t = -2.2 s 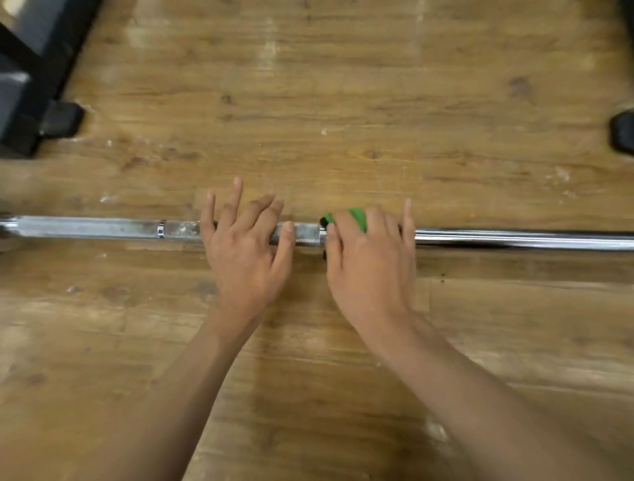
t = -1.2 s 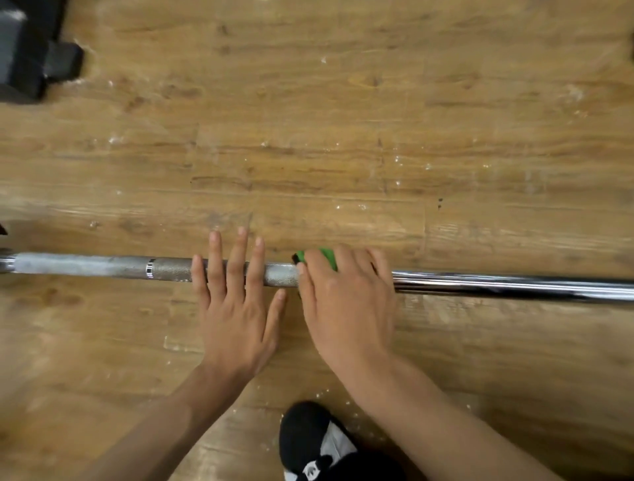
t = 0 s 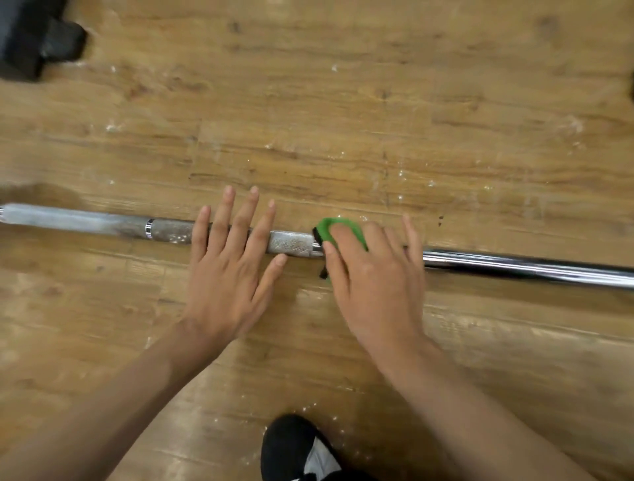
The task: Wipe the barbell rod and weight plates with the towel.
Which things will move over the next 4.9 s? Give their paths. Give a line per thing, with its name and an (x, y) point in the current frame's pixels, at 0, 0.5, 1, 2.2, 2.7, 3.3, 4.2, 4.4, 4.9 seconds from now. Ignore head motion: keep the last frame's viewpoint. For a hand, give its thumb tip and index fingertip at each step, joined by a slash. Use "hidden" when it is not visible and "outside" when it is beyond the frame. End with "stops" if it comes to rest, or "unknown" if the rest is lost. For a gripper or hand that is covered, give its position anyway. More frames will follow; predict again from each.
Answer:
green towel with black trim: (345, 230) (335, 182) (366, 163) (314, 142) (287, 137) (233, 122) (264, 148) (213, 146) (213, 122)
chrome barbell with black weight plates: (302, 244) (301, 195) (322, 174) (257, 155) (237, 150) (202, 140) (209, 164) (197, 161) (200, 136)
left hand: (280, 248)/(265, 198) (291, 190)/(275, 152) (298, 164)/(282, 141) (225, 135)/(214, 95) (209, 114)/(210, 85) (183, 117)/(173, 92) (170, 136)/(175, 120) (169, 136)/(173, 117) (179, 111)/(183, 100)
right hand: (343, 235)/(344, 229) (324, 188)/(326, 179) (358, 180)/(362, 159) (302, 152)/(307, 137) (271, 142)/(278, 127) (223, 125)/(230, 119) (253, 162)/(257, 146) (222, 153)/(231, 120) (219, 124)/(229, 110)

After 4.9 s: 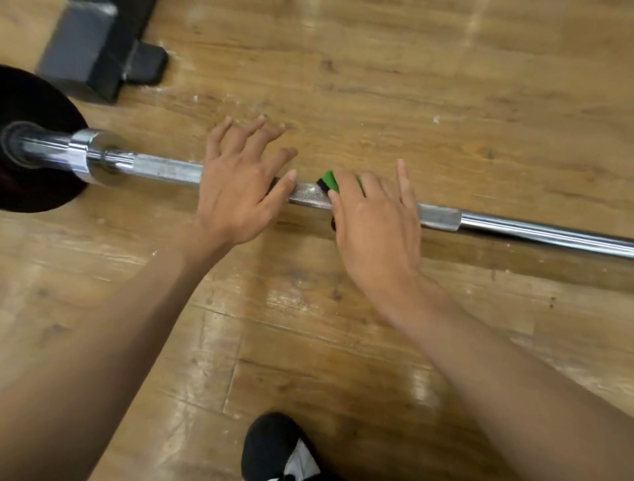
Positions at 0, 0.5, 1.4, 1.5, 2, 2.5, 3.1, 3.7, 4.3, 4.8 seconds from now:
green towel with black trim: (331, 184) (314, 152) (310, 165) (302, 176) (300, 226) (303, 286) (349, 317) (351, 317) (328, 366) (298, 374)
chrome barbell with black weight plates: (309, 195) (300, 161) (292, 180) (288, 188) (281, 235) (276, 294) (287, 310) (285, 306) (269, 365) (258, 385)
left hand: (292, 168)/(288, 151) (283, 126)/(287, 121) (279, 151)/(281, 139) (277, 158)/(279, 143) (265, 214)/(273, 180) (253, 284)/(257, 243) (255, 300)/(249, 265) (261, 308)/(250, 260) (256, 391)/(229, 317) (261, 399)/(233, 324)
right hand: (342, 192)/(346, 171) (331, 156)/(329, 150) (320, 189)/(309, 161) (328, 204)/(313, 170) (307, 235)/(315, 212) (304, 292)/(314, 263) (338, 322)/(334, 294) (346, 328)/(334, 291) (346, 395)/(310, 352) (303, 404)/(289, 352)

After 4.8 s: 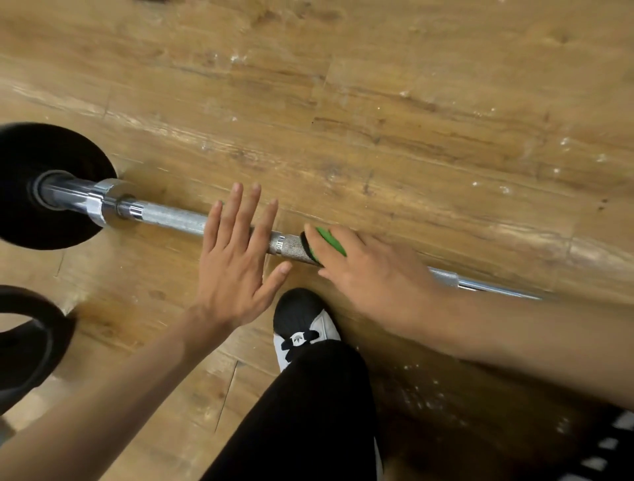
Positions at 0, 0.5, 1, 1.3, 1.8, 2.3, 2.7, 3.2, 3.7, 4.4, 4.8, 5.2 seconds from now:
green towel with black trim: (326, 243) (336, 180) (412, 114) (402, 79) (369, 28) (370, 4) (451, 6) (530, 25) (531, 112) (429, 136) (484, 178) (472, 184)
chrome barbell with black weight plates: (290, 246) (307, 186) (357, 109) (347, 68) (345, 21) (343, 15) (369, 27) (379, 41) (366, 73) (347, 145) (342, 160) (348, 143)
left hand: (293, 252)/(271, 195) (298, 169)/(291, 138) (320, 70)/(313, 88) (313, 34)/(323, 42) outside outside outside (334, 4)/(338, 10) (335, 43)/(332, 14) (320, 132)/(318, 85) (314, 153)/(313, 103) (319, 124)/(314, 93)
right hand: (329, 266)/(320, 225) (328, 210)/(325, 155) (400, 145)/(408, 79) (417, 86)/(419, 28) (362, 22)/outside outside (425, 1)/outside (510, 21)/(507, 34) (575, 57)/(568, 87) (414, 128)/(407, 146) (496, 157)/(485, 174) (512, 132)/(505, 152)

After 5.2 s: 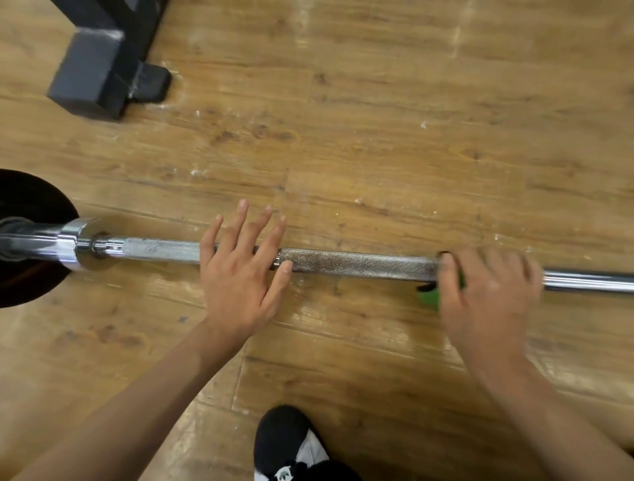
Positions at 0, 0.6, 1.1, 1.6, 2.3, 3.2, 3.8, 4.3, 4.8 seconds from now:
green towel with black trim: (434, 292) (404, 209) (324, 191) (317, 184) (306, 174) (300, 168) (290, 176) (272, 187) (308, 237)
chrome barbell with black weight plates: (315, 262) (315, 223) (287, 204) (276, 201) (261, 189) (269, 185) (273, 177) (258, 182) (263, 205)
left hand: (286, 250)/(278, 215) (295, 203)/(285, 188) (266, 193)/(252, 168) (264, 188)/(257, 170) (252, 197)/(245, 162) (249, 175)/(250, 141) (253, 166)/(257, 142) (246, 170)/(255, 142) (243, 197)/(244, 160)
right hand: (459, 249)/(455, 260) (389, 199)/(390, 216) (303, 179)/(314, 191) (290, 173)/(298, 194) (293, 164)/(295, 184) (291, 169)/(299, 135) (295, 179)/(297, 148) (285, 193)/(273, 157) (293, 216)/(289, 180)

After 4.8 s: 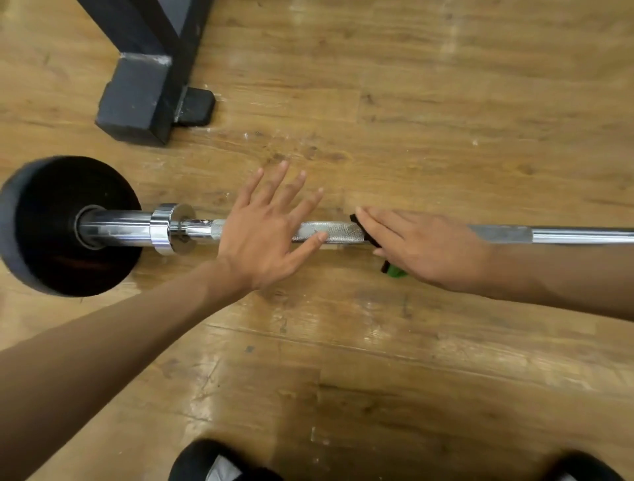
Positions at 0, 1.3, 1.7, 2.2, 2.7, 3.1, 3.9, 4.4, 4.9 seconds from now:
green towel with black trim: (390, 264) (451, 295) (398, 302) (330, 315) (350, 341) (355, 301) (406, 221) (379, 189) (370, 175)
chrome barbell with black weight plates: (341, 232) (349, 272) (347, 282) (309, 312) (326, 338) (336, 295) (348, 196) (345, 176) (338, 173)
left hand: (325, 226)/(314, 187) (318, 270)/(314, 226) (316, 279)/(313, 235) (315, 322)/(312, 269) (314, 345)/(310, 291) (317, 284)/(308, 251) (312, 169)/(304, 167) (308, 150)/(301, 154) (309, 146)/(301, 149)
right hand: (376, 244)/(365, 206) (441, 280)/(429, 241) (388, 293)/(377, 254) (325, 328)/(330, 281) (350, 347)/(350, 304) (360, 290)/(360, 275) (436, 174)/(435, 187) (391, 134)/(392, 162) (367, 135)/(390, 153)

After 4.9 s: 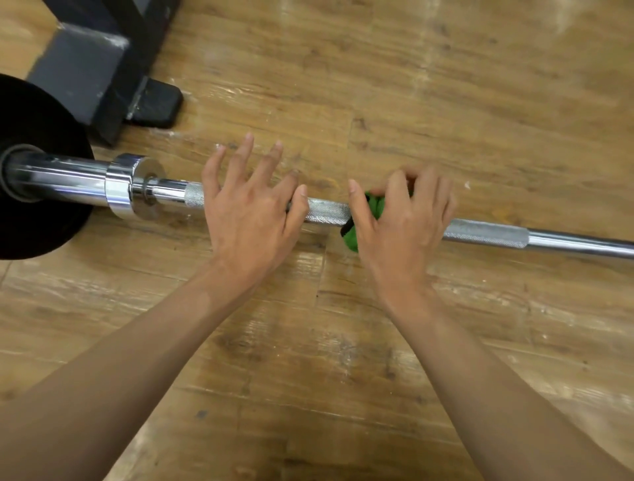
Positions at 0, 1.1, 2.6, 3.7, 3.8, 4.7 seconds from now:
green towel with black trim: (365, 217) (423, 251) outside (348, 337) (353, 331) (187, 258)
chrome barbell with black weight plates: (327, 211) (348, 250) outside (225, 336) (222, 328) (134, 268)
left hand: (296, 177)/(285, 175) (303, 228)/(289, 184) (259, 461)/(252, 373) (138, 312)/(136, 258) (145, 303)/(142, 247) (139, 248)/(148, 219)
right hand: (366, 173)/(388, 194) (418, 258)/(408, 225) outside/(389, 429) (349, 349)/(329, 308) (343, 338)/(336, 296) (171, 272)/(183, 236)

